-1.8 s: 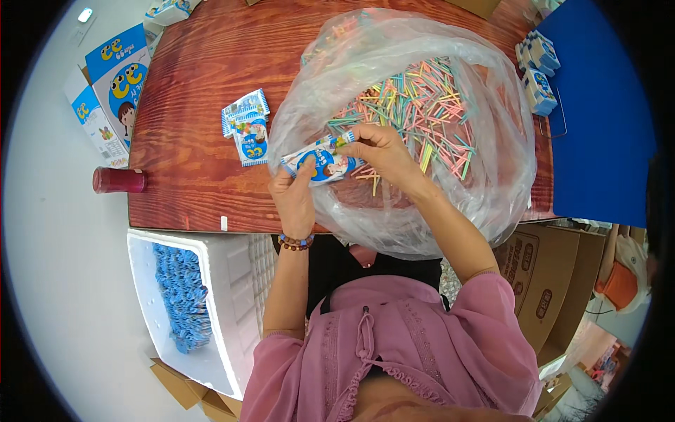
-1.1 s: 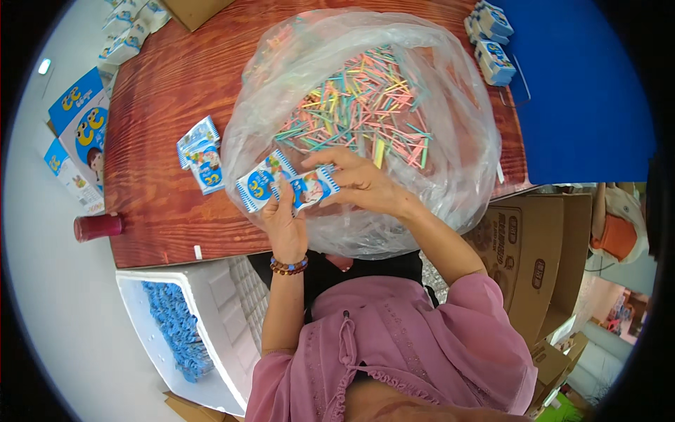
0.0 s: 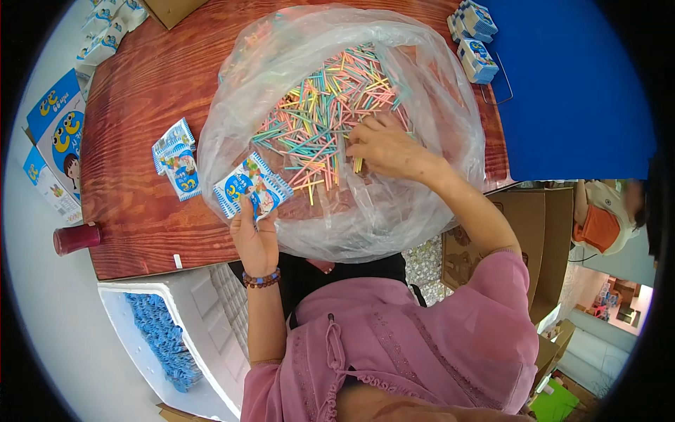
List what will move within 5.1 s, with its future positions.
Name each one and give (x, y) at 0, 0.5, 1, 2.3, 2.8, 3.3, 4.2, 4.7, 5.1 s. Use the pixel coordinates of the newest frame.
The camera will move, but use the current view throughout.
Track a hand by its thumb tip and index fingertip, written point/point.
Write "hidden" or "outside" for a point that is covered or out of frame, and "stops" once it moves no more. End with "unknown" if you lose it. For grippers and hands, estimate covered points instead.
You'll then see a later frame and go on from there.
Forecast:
blue and white candy pouch: (264, 197) (264, 196) (264, 196) (266, 197) (281, 184) (297, 167) (252, 180) (250, 193) (258, 189)
small bunch of yellow candy sticks: (359, 161) (373, 113) hidden hidden hidden hidden hidden hidden hidden
bunch of pink candy sticks: hidden hidden hidden (379, 101) (382, 110) (349, 138) hidden hidden hidden
left hand: (241, 201)/(249, 191) (240, 202)/(248, 194) (242, 200)/(249, 191) (242, 201)/(248, 191) (254, 185)/(263, 175) (274, 169)/(284, 162) (227, 190)/(239, 173) (227, 200)/(237, 181) (238, 193)/(247, 175)
right hand: (366, 160)/(358, 157) (373, 136)/(374, 132) (388, 145)/(393, 124) (367, 106)/(361, 95) (374, 106)/(361, 103) (353, 132)/(341, 122) (315, 162)/(311, 155) (317, 167)/(314, 163) (280, 160)/(276, 156)

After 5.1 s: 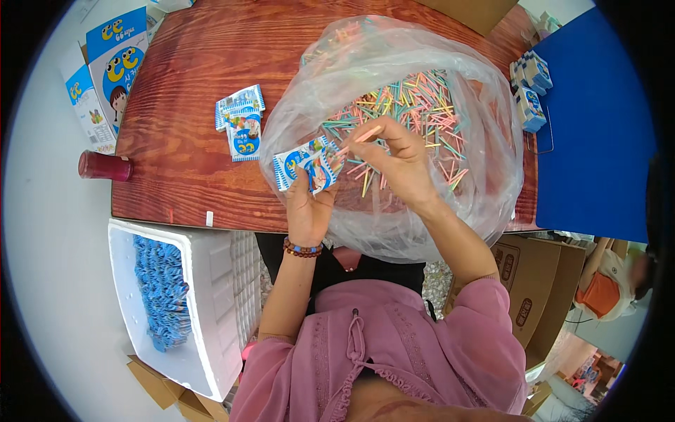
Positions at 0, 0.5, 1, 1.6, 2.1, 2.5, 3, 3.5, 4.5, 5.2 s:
blue and white candy pouch: (321, 170) (314, 162) (339, 159) (237, 147) (244, 141) stops
blue and white candy pouch: (292, 165) (292, 165) (292, 165) (292, 165) (301, 165) (304, 166) (312, 168) (334, 166) (319, 177) (320, 177)
left hand: (297, 168)/(311, 154) (291, 168)/(303, 152) (286, 171)/(284, 149) (238, 151)/(231, 141) (247, 151)/(223, 135) (284, 162)/(264, 141) (298, 162)/(300, 156) (303, 160)/(309, 155) (292, 171)/(304, 166) (297, 172)/(303, 163)
right hand: (360, 146)/(359, 142) (345, 162)/(339, 149) (365, 160)/(366, 152) (247, 132)/(259, 131) (316, 143)/(320, 132) (316, 147)/(317, 142) (329, 157)/(328, 159) (356, 186)/(355, 165) (413, 80)/(420, 78) (421, 89)/(423, 77)

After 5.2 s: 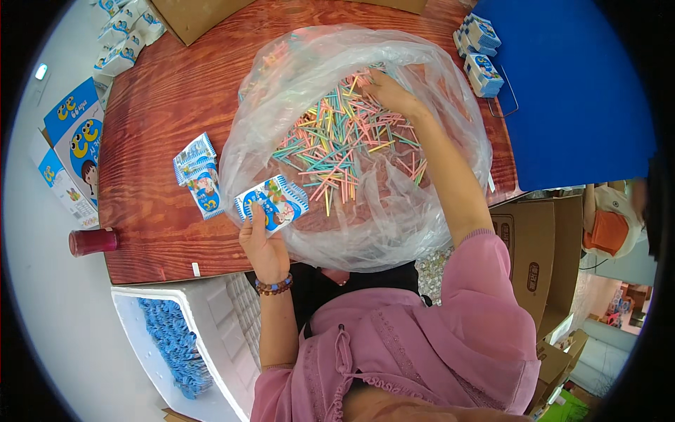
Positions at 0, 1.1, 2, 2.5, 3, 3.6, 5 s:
blue and white candy pouch: (280, 209) (320, 175) (319, 174) (312, 180) (309, 181) (315, 178) (284, 177)
bunch of pink candy sticks: (365, 82) (389, 123) (338, 157) hidden hidden hidden hidden
few pink and yellow candy sticks: hidden hidden hidden hidden (379, 97) (352, 144) hidden
left hand: (258, 209)/(262, 199) (293, 174)/(304, 171) (295, 170)/(309, 160) (287, 182)/(297, 172) (285, 182)/(294, 173) (289, 177)/(301, 167) (266, 182)/(280, 163)
right hand: (365, 88)/(365, 75) (393, 110)/(370, 114) (349, 154)/(327, 131) (373, 104)/(375, 100) (381, 108)/(382, 108) (356, 141)/(349, 138) (309, 156)/(295, 142)

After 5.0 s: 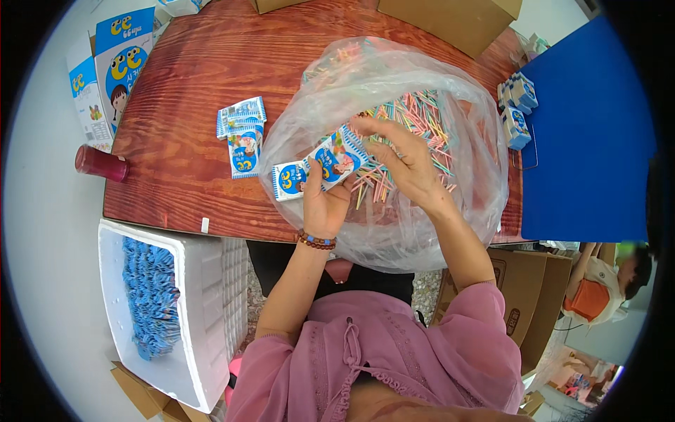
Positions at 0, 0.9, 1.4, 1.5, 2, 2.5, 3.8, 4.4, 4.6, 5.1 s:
blue and white candy pouch: (337, 158) (255, 156) (235, 160) (244, 158) stops
blue and white candy pouch: (292, 179) (292, 179) (292, 179) (292, 179) (297, 175) (304, 178) (315, 176) (333, 180) (335, 186) (337, 194)
left hand: (312, 160)/(328, 148) (215, 201)/(214, 183) outside outside unknown
right hand: (368, 147)/(360, 130) (266, 134)/(263, 135) (249, 140)/(248, 133) (300, 166)/(297, 151) (310, 178)/(316, 160) (317, 155)/(317, 154) (338, 171)/(340, 174) (353, 199)/(349, 180) (372, 185)/(365, 181) (384, 106)/(397, 111)

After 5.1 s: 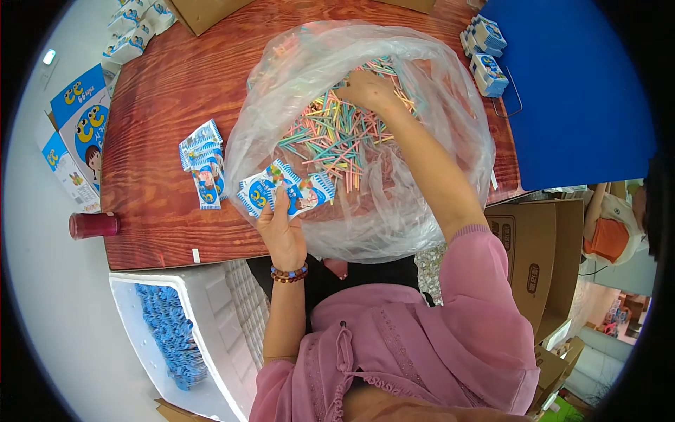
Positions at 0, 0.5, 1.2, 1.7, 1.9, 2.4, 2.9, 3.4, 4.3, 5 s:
blue and white candy pouch: (307, 194) (305, 197) (319, 193) (328, 171) (324, 174) (321, 174) (312, 173) (309, 179) (290, 174) (222, 199)
bunch of yellow candy sticks: hidden hidden (382, 103) (383, 135) (367, 145) (342, 156) hidden hidden hidden hidden
left hand: (279, 193)/(278, 183) (278, 197)/(277, 186) (292, 192)/(290, 181) (301, 172)/(310, 168) (299, 173)/(310, 170) (297, 173)/(309, 165) (287, 178)/(298, 166) (284, 181)/(293, 166) (256, 192)/(265, 172) (222, 200)/(218, 193)
right hand: (338, 89)/(354, 89) (347, 88)/(349, 87) (375, 107)/(379, 107) (381, 135)/(369, 127) (363, 148)/(352, 143) (346, 158)/(333, 136) (391, 133)/(389, 129) (376, 134)/(376, 129) (309, 179)/(314, 173) (223, 182)/(233, 180)

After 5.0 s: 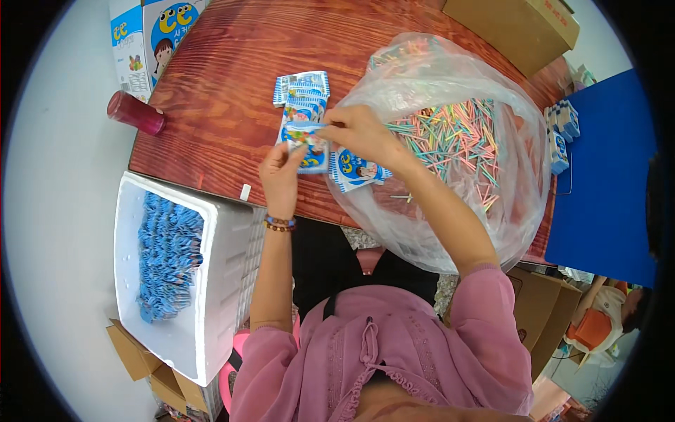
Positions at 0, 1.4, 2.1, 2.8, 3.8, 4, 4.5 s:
blue and white candy pouch: (356, 167) (380, 156) (398, 166) (399, 170) (392, 182) (391, 180) (397, 182)
left hand: (304, 149)/(301, 141) (375, 150)/(375, 146) (376, 157)/(381, 153) (384, 160)/(390, 157) (374, 170)/(379, 165) (372, 169)/(378, 164) (380, 171)/(385, 164)
right hand: (321, 132)/(329, 136) (397, 152)/(397, 150) (426, 184)/(430, 165) (414, 204)/(413, 181) (451, 112)/(455, 98) (451, 115)/(453, 100) (456, 115)/(455, 110)

